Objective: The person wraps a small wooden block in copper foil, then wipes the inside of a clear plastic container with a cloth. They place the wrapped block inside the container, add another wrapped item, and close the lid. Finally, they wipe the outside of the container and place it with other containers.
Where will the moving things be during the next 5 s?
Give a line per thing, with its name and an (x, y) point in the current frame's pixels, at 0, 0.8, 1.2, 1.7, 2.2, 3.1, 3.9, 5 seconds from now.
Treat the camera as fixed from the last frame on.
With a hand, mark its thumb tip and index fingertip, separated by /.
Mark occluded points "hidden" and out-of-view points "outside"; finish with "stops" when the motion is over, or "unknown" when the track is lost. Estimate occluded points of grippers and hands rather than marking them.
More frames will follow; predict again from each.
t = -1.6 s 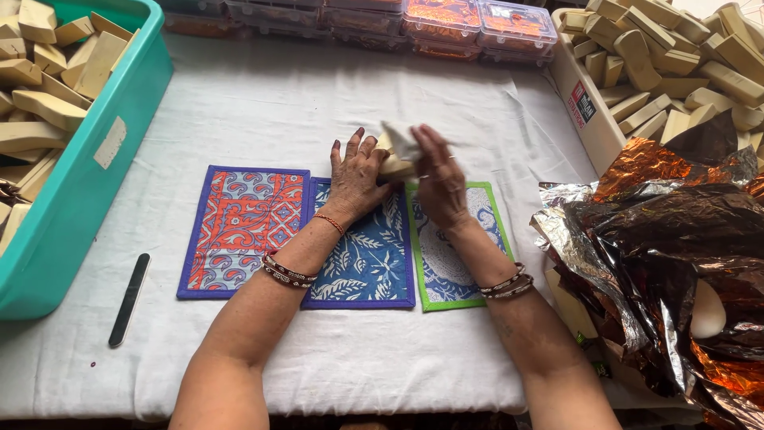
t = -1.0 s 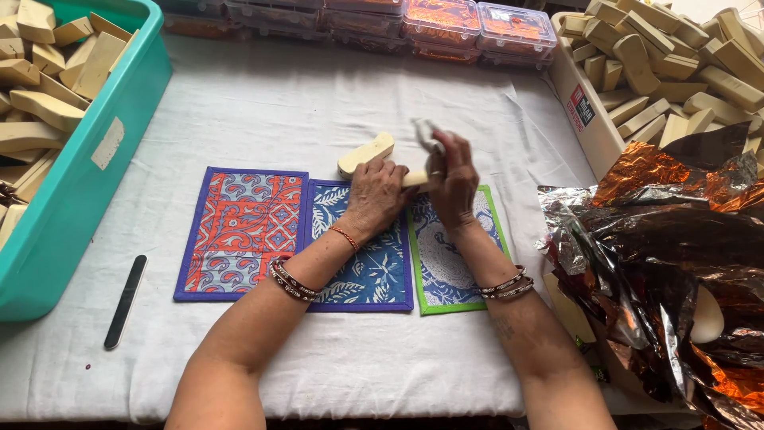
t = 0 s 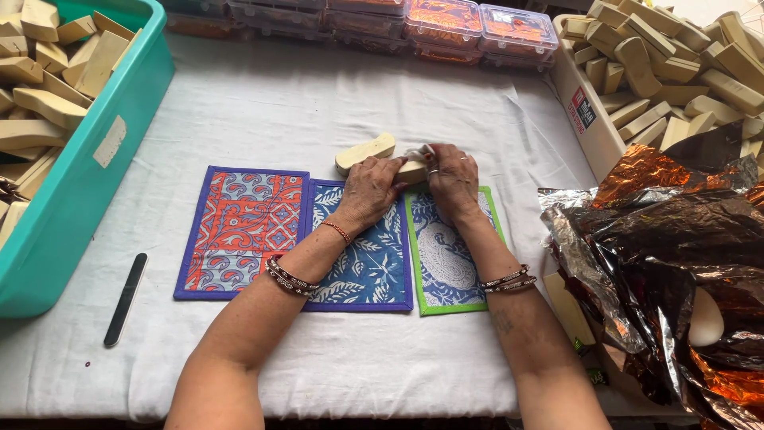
white wiping cloth: (419, 154) (439, 152) (388, 162) (433, 143) (445, 153) (405, 159) (398, 166) (453, 143)
left hand: (403, 180)/(403, 159) (412, 193)/(398, 166) (402, 182)/(394, 170) (411, 181)/(400, 173) (410, 189)/(400, 165) (403, 193)/(389, 175) (395, 168)/(389, 173) (398, 173)/(392, 171)
right hand: (427, 161)/(425, 150) (442, 156)/(444, 149) (408, 166)/(405, 150) (442, 152)/(441, 143) (452, 148)/(456, 153) (422, 154)/(420, 147) (402, 167)/(403, 158) (453, 154)/(452, 141)

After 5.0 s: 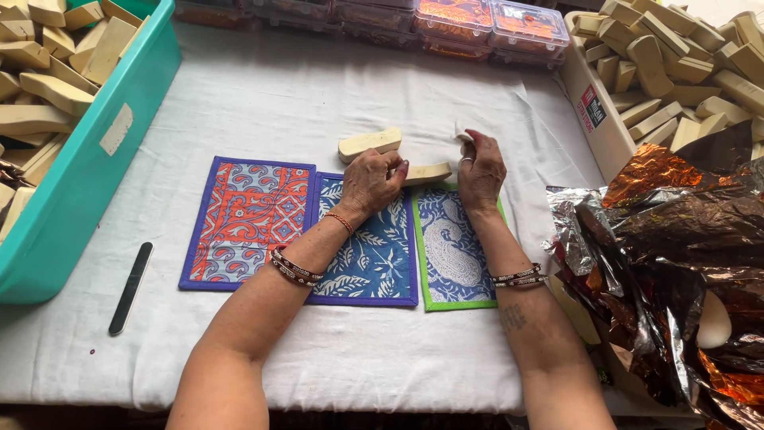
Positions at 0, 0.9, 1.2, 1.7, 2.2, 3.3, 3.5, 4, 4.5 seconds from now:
white wiping cloth: (463, 137) (393, 138) (428, 146) (391, 132) (385, 129) (438, 135) (397, 123) (442, 130) (457, 124)
curved pale wooden block: (424, 173) (417, 170) (414, 169) hidden hidden (419, 165) (400, 171) (408, 157) (407, 160)
curved pale wooden block: (369, 143) (369, 143) (369, 143) (369, 143) (369, 143) (369, 143) (369, 143) (369, 143) (390, 130)
left hand: (407, 166)/(400, 163) (399, 163)/(393, 160) (412, 175)/(398, 162) (400, 179)/(393, 147) (402, 166)/(398, 157) (405, 163)/(399, 156) (408, 180)/(395, 162) (406, 178)/(389, 156) (386, 148)/(374, 121)
right hand: (463, 148)/(462, 135) (417, 160)/(418, 138) (440, 161)/(438, 146) (405, 167)/(404, 145) (418, 156)/(416, 129) (459, 154)/(454, 137) (419, 160)/(420, 139) (464, 152)/(463, 142) (473, 145)/(473, 131)

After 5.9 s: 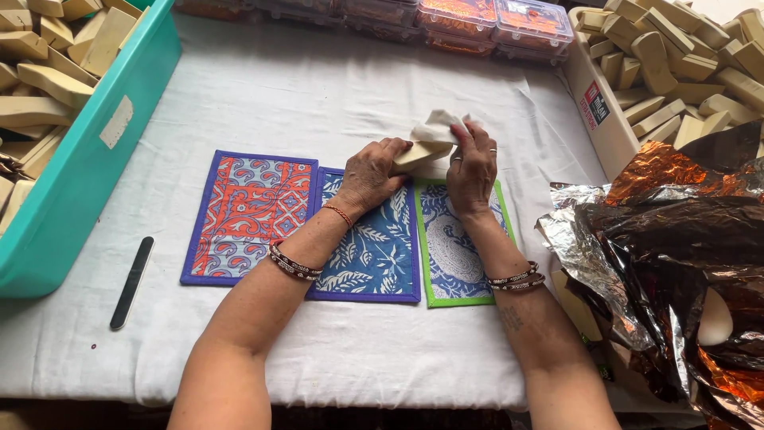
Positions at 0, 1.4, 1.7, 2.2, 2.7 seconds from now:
white wiping cloth: (438, 127) (451, 124) (386, 135) (414, 121) (453, 123)
curved pale wooden block: (420, 153) (398, 141) (408, 134) (394, 142) (400, 140)
left hand: (407, 180)/(407, 147) (411, 168)/(396, 161) (400, 161)/(394, 143) (407, 178)/(398, 149) (413, 172)/(395, 163)
right hand: (457, 145)/(453, 125) (462, 144)/(462, 134) (415, 166)/(408, 145) (420, 158)/(422, 140) (468, 145)/(467, 136)

